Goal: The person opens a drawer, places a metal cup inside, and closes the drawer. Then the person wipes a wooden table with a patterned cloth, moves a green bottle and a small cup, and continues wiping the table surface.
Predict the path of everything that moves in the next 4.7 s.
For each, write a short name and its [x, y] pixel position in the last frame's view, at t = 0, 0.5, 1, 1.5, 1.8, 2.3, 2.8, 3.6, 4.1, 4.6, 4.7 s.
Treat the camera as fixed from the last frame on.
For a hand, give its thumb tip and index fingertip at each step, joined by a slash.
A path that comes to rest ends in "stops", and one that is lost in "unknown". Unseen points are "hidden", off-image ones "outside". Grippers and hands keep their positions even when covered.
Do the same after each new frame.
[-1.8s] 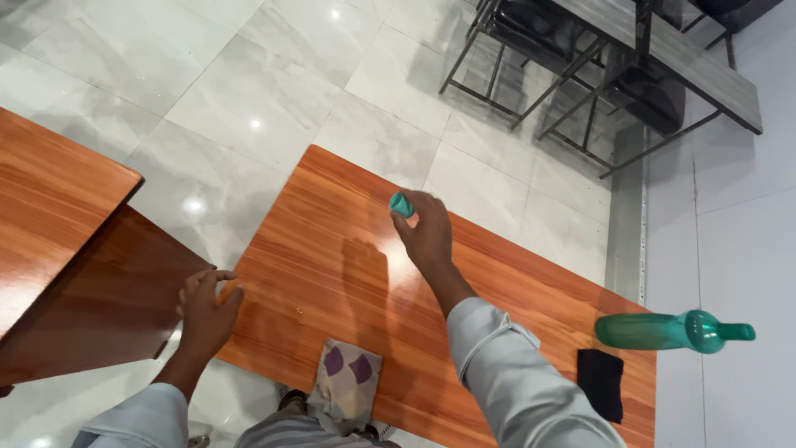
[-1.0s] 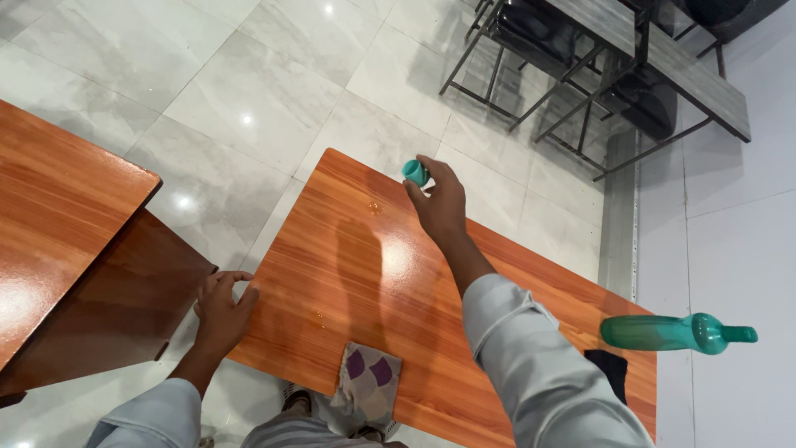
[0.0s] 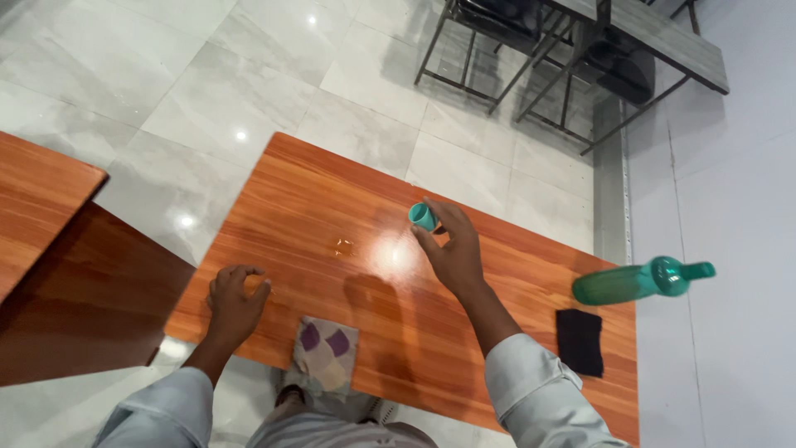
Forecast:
small teal cup-like bottle cap: [423, 218] [527, 282] [567, 306] [566, 314] [581, 319] [546, 366] [480, 318] [571, 243] [574, 273] [575, 373] [563, 375]
left hand: [270, 285]/[261, 273] [355, 302]/[349, 287] [395, 328]/[392, 311] [400, 326]/[395, 310] [399, 327]/[395, 310] [398, 330]/[393, 313] [377, 335]/[371, 318] [369, 336]/[363, 321] [374, 340]/[368, 322] [378, 339]/[375, 322] [382, 339]/[378, 314]
right hand: [415, 230]/[423, 198] [520, 293]/[525, 269] [560, 315]/[569, 290] [558, 323]/[564, 300] [574, 326]/[585, 304] [538, 373]/[543, 352] [478, 328]/[475, 308] [562, 244]/[576, 226] [575, 265]/[575, 262] [582, 361]/[576, 364] [563, 372]/[565, 368]

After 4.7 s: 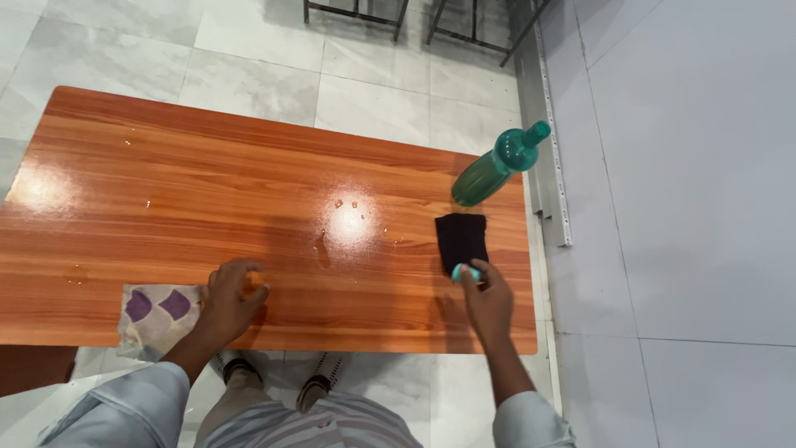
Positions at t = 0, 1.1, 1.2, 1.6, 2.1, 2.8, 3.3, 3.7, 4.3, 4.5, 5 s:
small teal cup-like bottle cap: [465, 274] [275, 239] [287, 222] [448, 209] [554, 193] [559, 197] [483, 158] [310, 176] [86, 186] [43, 173] [51, 179]
green plastic bottle: [498, 165] [498, 165] [498, 165] [498, 165] [498, 165] [511, 154] [434, 190] [286, 200] [31, 215] outside outside
left hand: [267, 289]/[259, 265] [271, 248]/[268, 233] [285, 231]/[282, 217] [449, 215]/[447, 195] [542, 171]/[518, 115] [526, 176]/[519, 130] [453, 226]/[443, 165] [315, 237]/[291, 167] [75, 252]/[47, 173] [30, 241]/[5, 172] [63, 236]/[19, 169]
right hand: [462, 270]/[469, 267] [314, 266]/[316, 245] [340, 264]/[342, 245] [467, 218]/[456, 205] [568, 196]/[558, 187] [571, 202]/[567, 192] [485, 175]/[494, 139] [305, 204]/[296, 159] [47, 208]/[43, 155] outside/[23, 144] [12, 217]/outside

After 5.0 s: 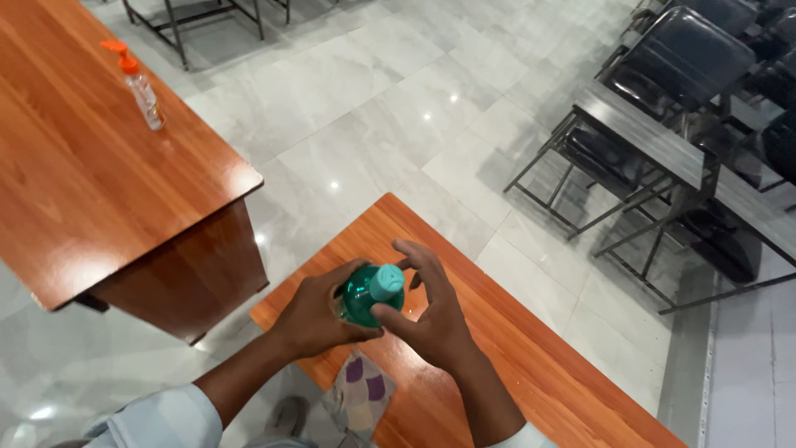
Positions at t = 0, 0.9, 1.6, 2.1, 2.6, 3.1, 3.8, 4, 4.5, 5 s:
small teal cup-like bottle cap: [387, 283] [266, 252] [158, 144] [144, 135] [146, 145] stops
green plastic bottle: [366, 296] [264, 268] [177, 180] [168, 174] [170, 186] stops
left hand: [382, 335]/[378, 268] [271, 298]/[269, 240] [179, 192]/[160, 144] [169, 185]/[147, 138] [172, 265]/[133, 223] [306, 320]/[306, 312] [430, 426]/[424, 421] [429, 422]/[426, 409] [362, 398]/[372, 357] [366, 396]/[375, 369]
right hand: [376, 314]/[396, 251] [260, 270]/[277, 243] [263, 230]/[299, 195] [316, 248]/[352, 225] [331, 281]/[364, 255] [385, 373]/[411, 360] outside outside [386, 440]/[402, 415] outside/[439, 439]

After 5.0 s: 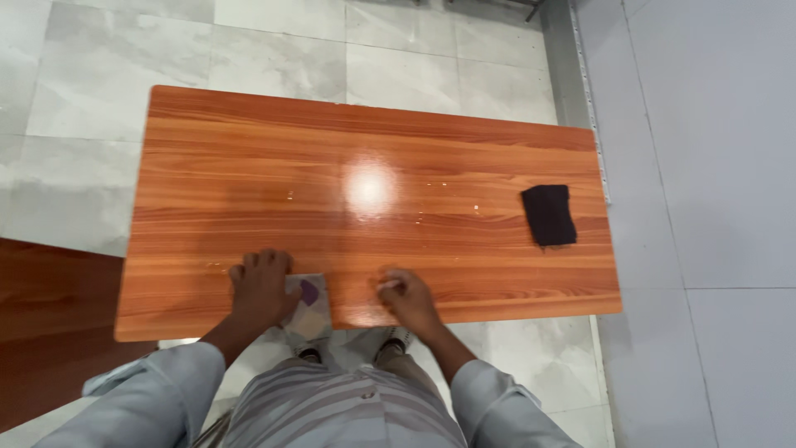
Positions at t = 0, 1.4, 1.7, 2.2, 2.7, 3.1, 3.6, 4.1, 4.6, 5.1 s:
folded black cloth: [549, 215] [545, 202] [526, 215] [419, 261] [231, 293] [93, 353] outside outside outside outside
purple and beige patterned cloth: [307, 306] [307, 306] [307, 306] [307, 306] [307, 306] [307, 306] [307, 306] [307, 306] [307, 306] [275, 319]
left hand: [295, 293]/[288, 268] [507, 207]/[505, 216] [497, 212]/[499, 212] [405, 258]/[401, 245] [223, 300]/[218, 278] [113, 369]/[82, 344] [61, 432]/outside [39, 435]/outside [174, 317]/[176, 313] [259, 315]/[248, 278]
right hand: [381, 288]/[386, 274] [529, 244]/[532, 223] [520, 250]/[539, 224] [428, 245]/[419, 221] [262, 269]/[265, 234] [145, 317]/[134, 286] [54, 379]/[33, 361] [66, 372]/[65, 348] [299, 231]/[301, 222] [294, 312]/[298, 291]

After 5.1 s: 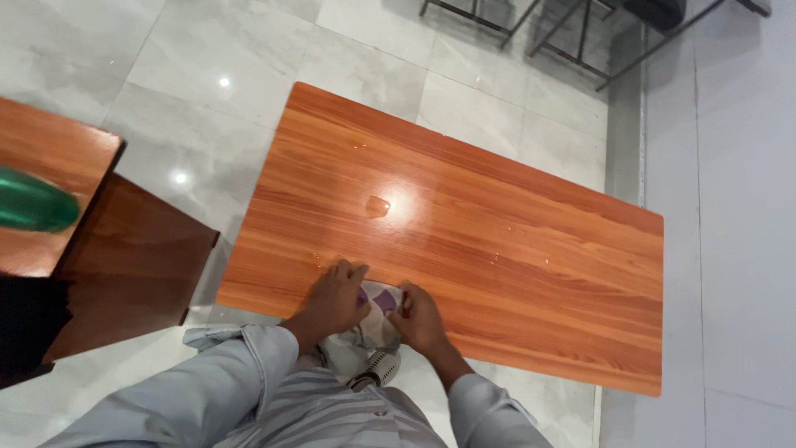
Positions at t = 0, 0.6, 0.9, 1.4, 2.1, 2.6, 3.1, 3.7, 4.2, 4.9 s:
purple and beige patterned cloth: [378, 314] [460, 340] [549, 346] [641, 352] [638, 346] [620, 304] [628, 259] [654, 338] [660, 225] [677, 279]
left hand: [367, 306]/[364, 268] [439, 322]/[438, 318] [528, 346]/[523, 340] [629, 385]/[636, 374] [562, 320]/[565, 308] [601, 312]/[593, 279] [600, 291]/[594, 261] [594, 277]/[590, 249] [586, 275]/[584, 255] [589, 276]/[581, 251]
right hand: [390, 312]/[398, 293] [471, 322]/[475, 303] [552, 330]/[552, 323] [649, 346]/[602, 331] [614, 339]/[626, 329] [575, 321]/[584, 292] [591, 261]/[592, 239] [618, 336]/[628, 315] [623, 226]/[624, 206] [641, 276]/[655, 260]

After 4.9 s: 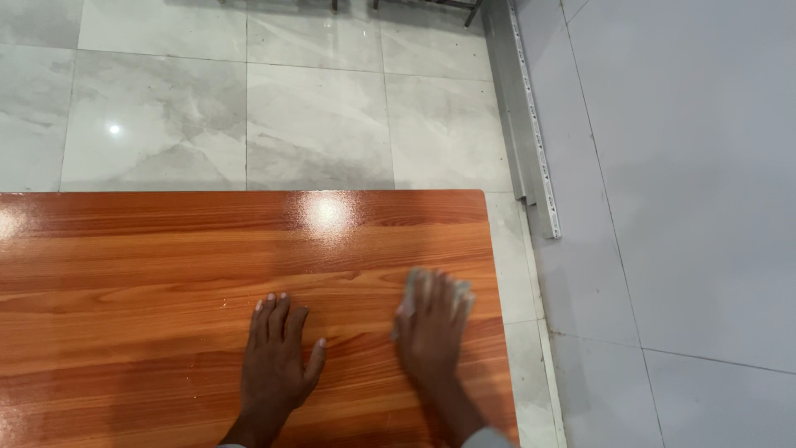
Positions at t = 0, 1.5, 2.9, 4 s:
purple and beige patterned cloth: [437, 302] [378, 315] [366, 231] [390, 281]
right hand: [402, 307]/[425, 272] [346, 329]/[358, 288] [337, 241]/[337, 211] [351, 316]/[346, 279]

